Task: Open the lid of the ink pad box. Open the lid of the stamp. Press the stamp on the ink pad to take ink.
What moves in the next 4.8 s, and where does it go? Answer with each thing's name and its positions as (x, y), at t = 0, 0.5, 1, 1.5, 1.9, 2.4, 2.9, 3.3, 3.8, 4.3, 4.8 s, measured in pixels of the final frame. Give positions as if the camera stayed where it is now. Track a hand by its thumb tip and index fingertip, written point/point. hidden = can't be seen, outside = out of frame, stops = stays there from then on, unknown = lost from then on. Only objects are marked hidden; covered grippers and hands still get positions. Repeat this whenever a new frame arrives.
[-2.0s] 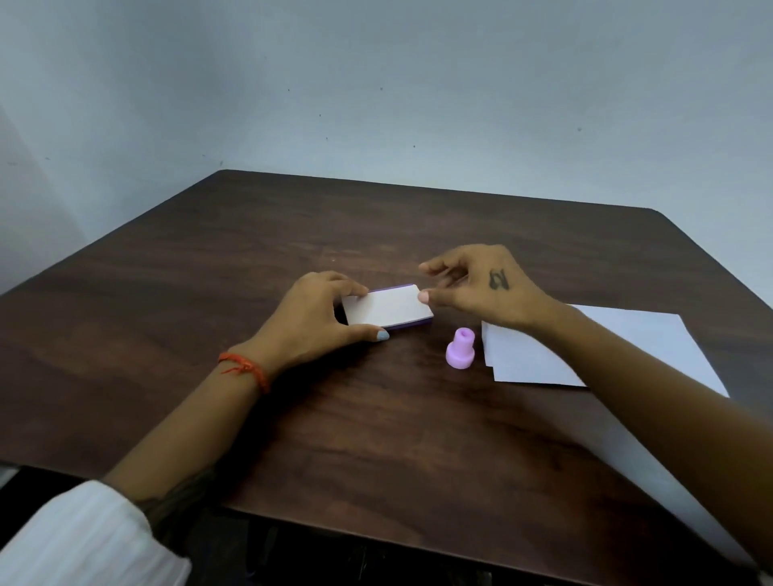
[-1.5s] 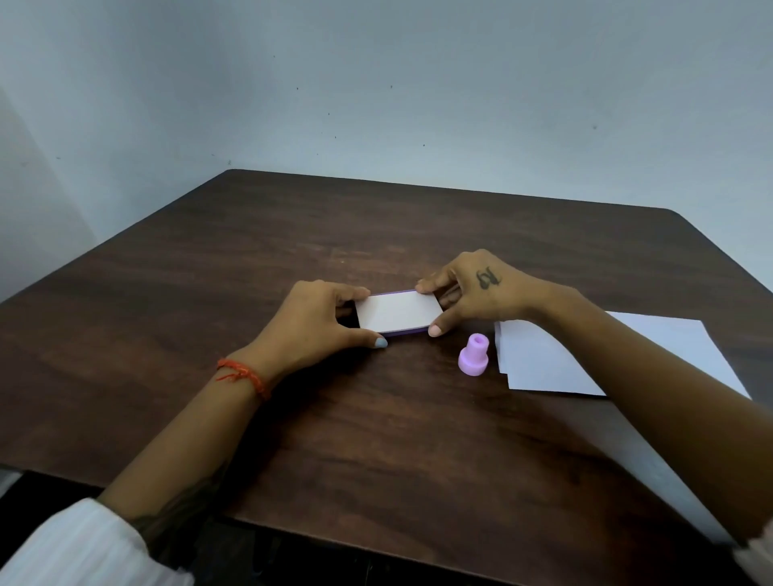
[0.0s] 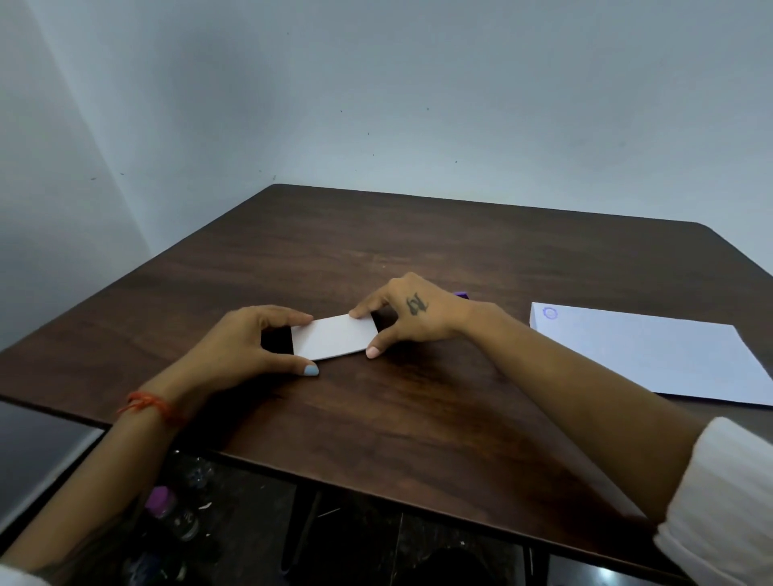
white ink pad lid: (335, 337) (306, 333) stops
pink stamp: (514, 348) (514, 348) (515, 345) (520, 340) (521, 346) (520, 349) (530, 343) (550, 319) (545, 316) (537, 312) (510, 297)
round pink stamp cap: (512, 362) (512, 362) (511, 357) (507, 348) (506, 353) (509, 356) (509, 357) (505, 364) (498, 370) stops
left hand: (317, 372)/(319, 317) (452, 346)/(440, 252) (530, 378)/(511, 342) (526, 366)/(510, 336) (529, 373)/(510, 344) (529, 374)/(512, 346) (527, 378)/(509, 350) (526, 387)/(506, 343) (449, 327)/(438, 289) (415, 336)/(400, 282) (420, 334)/(406, 289)
right hand: (367, 352)/(351, 309) (456, 257)/(438, 220) (510, 356)/(508, 336) (515, 340)/(519, 325) (515, 350)/(512, 326) (511, 342)/(517, 336) (527, 337)/(524, 334) (564, 316)/(555, 317) (561, 320)/(539, 306) (554, 314)/(542, 301) (527, 311)/(516, 289)

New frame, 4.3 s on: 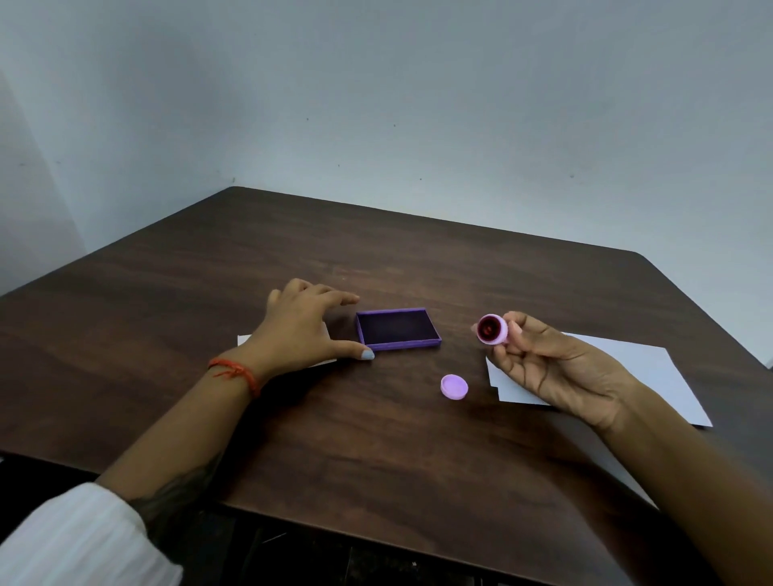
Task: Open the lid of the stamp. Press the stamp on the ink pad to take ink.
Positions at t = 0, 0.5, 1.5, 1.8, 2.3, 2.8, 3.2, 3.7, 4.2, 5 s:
pink stamp: (493, 330) (465, 314) (391, 328) (398, 322) (407, 327) (406, 327) (401, 323) (402, 322) (401, 321) (571, 313)
left hand: (372, 350)/(360, 294) (377, 348)/(365, 301) (394, 356)/(380, 315) (395, 356)/(381, 315) (397, 351)/(391, 299) (394, 357)/(389, 305) (394, 356)/(388, 303) (397, 352)/(392, 302) (396, 352)/(394, 302) (424, 342)/(410, 285)
right hand: (509, 333)/(498, 319) (484, 328)/(473, 306) (391, 327)/(382, 323) (400, 323)/(387, 307) (407, 318)/(398, 320) (410, 321)/(397, 321) (404, 324)/(392, 321) (407, 322)/(393, 320) (403, 315)/(396, 317) (577, 321)/(564, 311)

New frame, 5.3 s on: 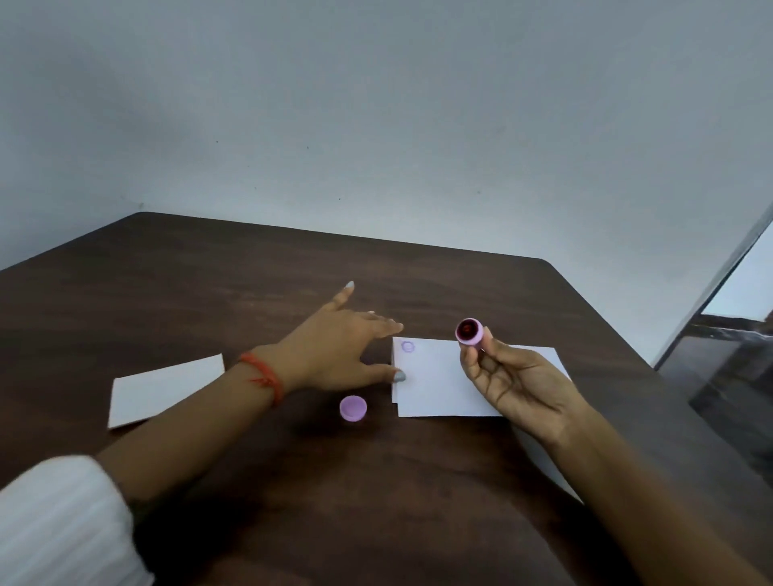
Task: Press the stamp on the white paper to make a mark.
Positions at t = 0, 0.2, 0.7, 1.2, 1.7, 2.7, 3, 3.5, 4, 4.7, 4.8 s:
pink stamp: (471, 333) (468, 333) (462, 343) (433, 338) (429, 350) (426, 356) (425, 355) (427, 353) (465, 315) (440, 345) (431, 348)
white paper sheets: (471, 379) (471, 379) (455, 380) (460, 384) (482, 384) stops
left hand: (403, 370)/(409, 315) (415, 379)/(413, 320) (414, 385)/(420, 337) (426, 405)/(415, 352) (423, 405)/(410, 347) (423, 404)/(408, 346) (425, 405)/(411, 346) (426, 405)/(409, 352) (424, 400)/(410, 349) (372, 433)/(358, 383) (371, 427)/(361, 393)
right hand: (479, 340)/(466, 331) (477, 339)/(464, 331) (473, 348)/(458, 340) (431, 330)/(430, 325) (417, 343)/(423, 334) (411, 344)/(419, 346) (408, 348)/(415, 343) (413, 348)/(416, 345) (472, 314)/(464, 309) (445, 344)/(434, 338) (435, 347)/(427, 342)

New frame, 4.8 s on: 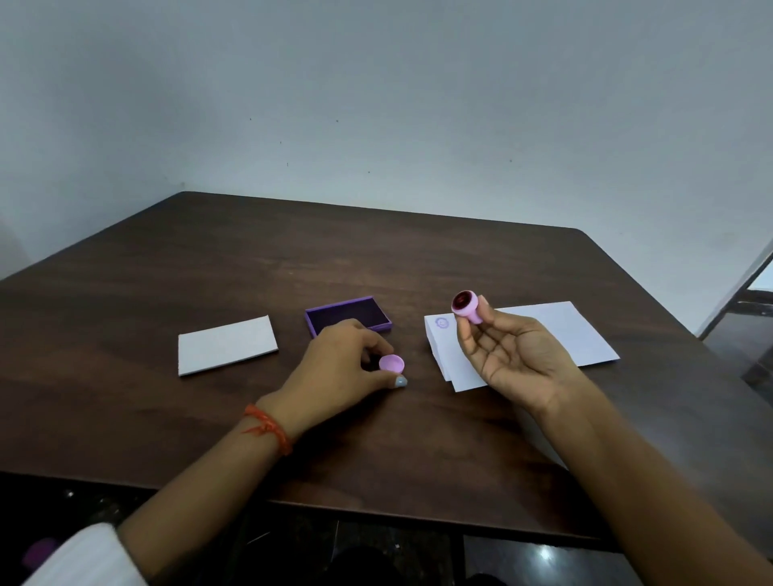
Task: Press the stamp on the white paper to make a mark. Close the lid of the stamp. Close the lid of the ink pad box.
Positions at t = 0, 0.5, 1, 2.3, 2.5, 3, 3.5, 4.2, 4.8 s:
pink stamp: (466, 306) (425, 336) (415, 345) (415, 348) (413, 351) (421, 346) (406, 340) stops
round pink stamp cap: (391, 364) (398, 353) (394, 348) (399, 351) (398, 351) (403, 347) (401, 348) (405, 358) (405, 358)
left hand: (410, 379)/(399, 351) (409, 371)/(407, 337) (410, 368)/(402, 332) (413, 369)/(400, 343) (411, 369)/(398, 344) (415, 366)/(406, 340) (394, 356)/(394, 303) (271, 334)/(257, 272) (220, 370)/(208, 315)
right hand: (470, 304)/(462, 301) (420, 329)/(418, 320) (405, 344)/(406, 327) (409, 346)/(408, 328) (410, 341)/(405, 342) (400, 345)/(402, 335) (400, 329)/(405, 341) (307, 315)/(313, 268) (253, 354)/(253, 309)

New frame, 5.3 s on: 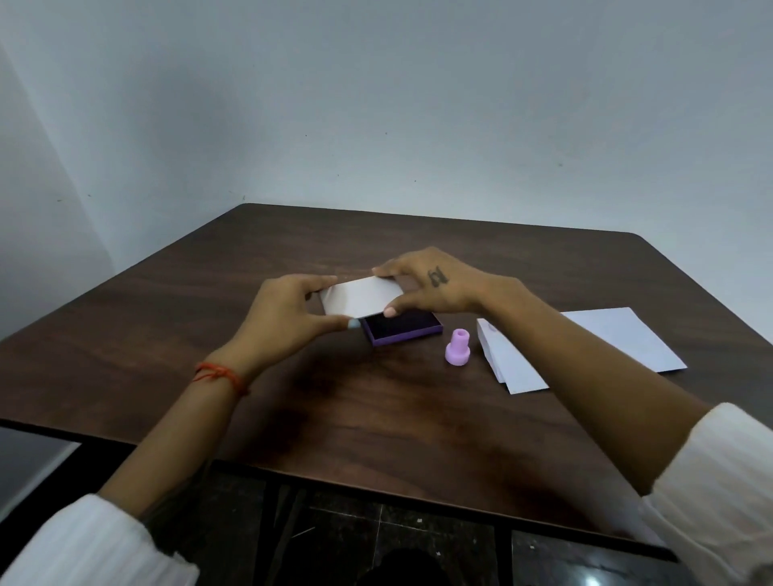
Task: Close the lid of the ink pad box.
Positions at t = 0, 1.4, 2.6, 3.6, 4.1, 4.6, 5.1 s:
white ink pad lid: (361, 297) (407, 317) (401, 315) stops
left hand: (358, 324)/(335, 270) (405, 340)/(373, 297) (401, 341)/(369, 306) (371, 325)/(356, 315) (374, 329)/(356, 313) (377, 333)/(363, 318) (376, 328)/(363, 314)
right hand: (381, 309)/(372, 266) (424, 334)/(412, 300) (423, 334)/(406, 299) (429, 340)/(412, 311) stops

